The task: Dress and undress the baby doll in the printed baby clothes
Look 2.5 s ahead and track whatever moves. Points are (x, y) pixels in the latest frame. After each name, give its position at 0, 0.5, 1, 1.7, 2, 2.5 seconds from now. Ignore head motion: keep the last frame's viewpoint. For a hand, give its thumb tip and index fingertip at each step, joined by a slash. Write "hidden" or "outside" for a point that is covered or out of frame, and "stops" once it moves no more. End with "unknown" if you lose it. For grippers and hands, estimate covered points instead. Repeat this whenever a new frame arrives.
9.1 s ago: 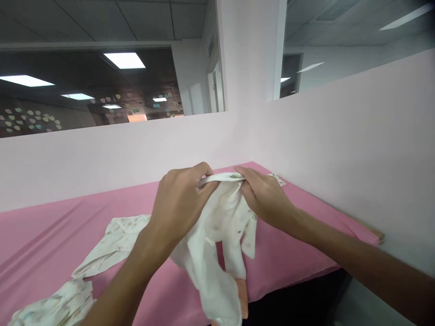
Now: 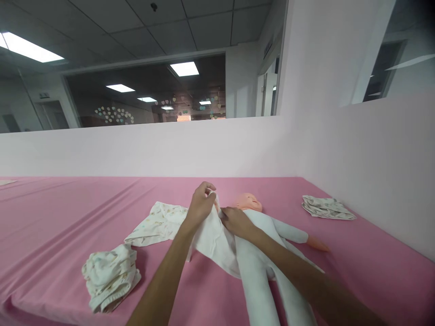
printed long-sleeved baby shirt: (215, 239) (221, 229) (223, 242) (222, 243) (221, 239) (224, 239)
baby doll: (258, 231) (267, 238) stops
left hand: (214, 195)/(216, 191) (254, 224)/(265, 222) (206, 247)/(207, 237) (175, 228)/(181, 224) (170, 218)/(172, 214) (165, 253)/(168, 240)
right hand: (221, 218)/(223, 221) (234, 211)/(228, 212) unknown

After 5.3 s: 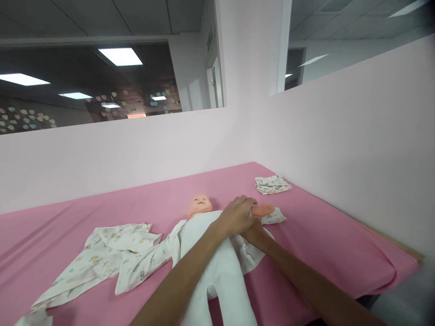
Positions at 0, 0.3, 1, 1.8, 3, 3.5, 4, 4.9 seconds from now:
printed long-sleeved baby shirt: hidden hidden (254, 240) (236, 237) (197, 270) (190, 262) (190, 261) (191, 265)
baby doll: (206, 243) (205, 241) (206, 241) (210, 256) stops
left hand: (258, 219)/(258, 206) (260, 216)/(255, 213) (251, 218)/(247, 219) (182, 252)/(176, 242) (191, 235)/(186, 235) (186, 221)/(189, 221) (188, 218)/(192, 216) (193, 221)/(197, 222)

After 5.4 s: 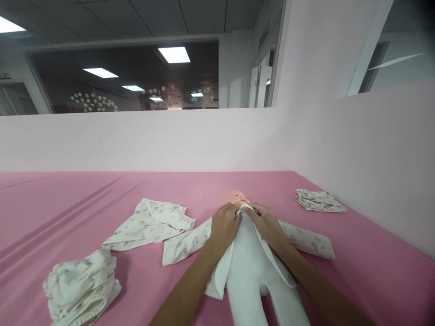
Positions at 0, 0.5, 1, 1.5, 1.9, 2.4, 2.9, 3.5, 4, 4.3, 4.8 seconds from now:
printed long-sleeved baby shirt: (228, 252) (229, 254) (227, 253) (226, 251) (227, 250) (228, 249) (228, 250) (236, 221) (242, 221) stops
left hand: (236, 214)/(238, 216) (236, 214)/(239, 217) (237, 214)/(241, 216) (235, 210)/(237, 217) (236, 210)/(238, 217) (235, 219)/(236, 220) (227, 224)/(226, 229) (233, 226)/(236, 226) (239, 229)/(242, 229) (240, 228)/(242, 232) (235, 230)/(239, 233)
right hand: (246, 207)/(245, 215) (245, 211)/(240, 212) (245, 220)/(236, 215) (246, 218)/(241, 210) (244, 220)/(239, 218) (254, 225)/(250, 225) (257, 229)/(257, 231) (256, 229)/(254, 233) (256, 225)/(253, 232) (250, 223)/(246, 225) (250, 229)/(250, 224)

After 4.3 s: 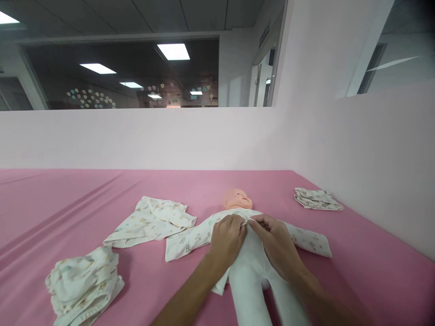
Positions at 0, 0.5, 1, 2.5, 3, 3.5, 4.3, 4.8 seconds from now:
printed long-sleeved baby shirt: (243, 218) (244, 218) (246, 218) (245, 220) (245, 220) (243, 224) (245, 225) (246, 230)
left hand: (241, 225)/(243, 229) (237, 227)/(241, 230) (239, 224)/(243, 224) (241, 223)/(244, 232) (241, 221)/(243, 231) (237, 243)/(236, 246) (244, 247)/(251, 248) (248, 257)/(258, 261)
right hand: (252, 220)/(248, 222) (251, 226)/(251, 221) (259, 224)/(254, 224) (250, 235)/(243, 231) (248, 236)/(245, 224) (270, 246)/(263, 240) (275, 252)/(269, 251) (266, 258)/(259, 253)

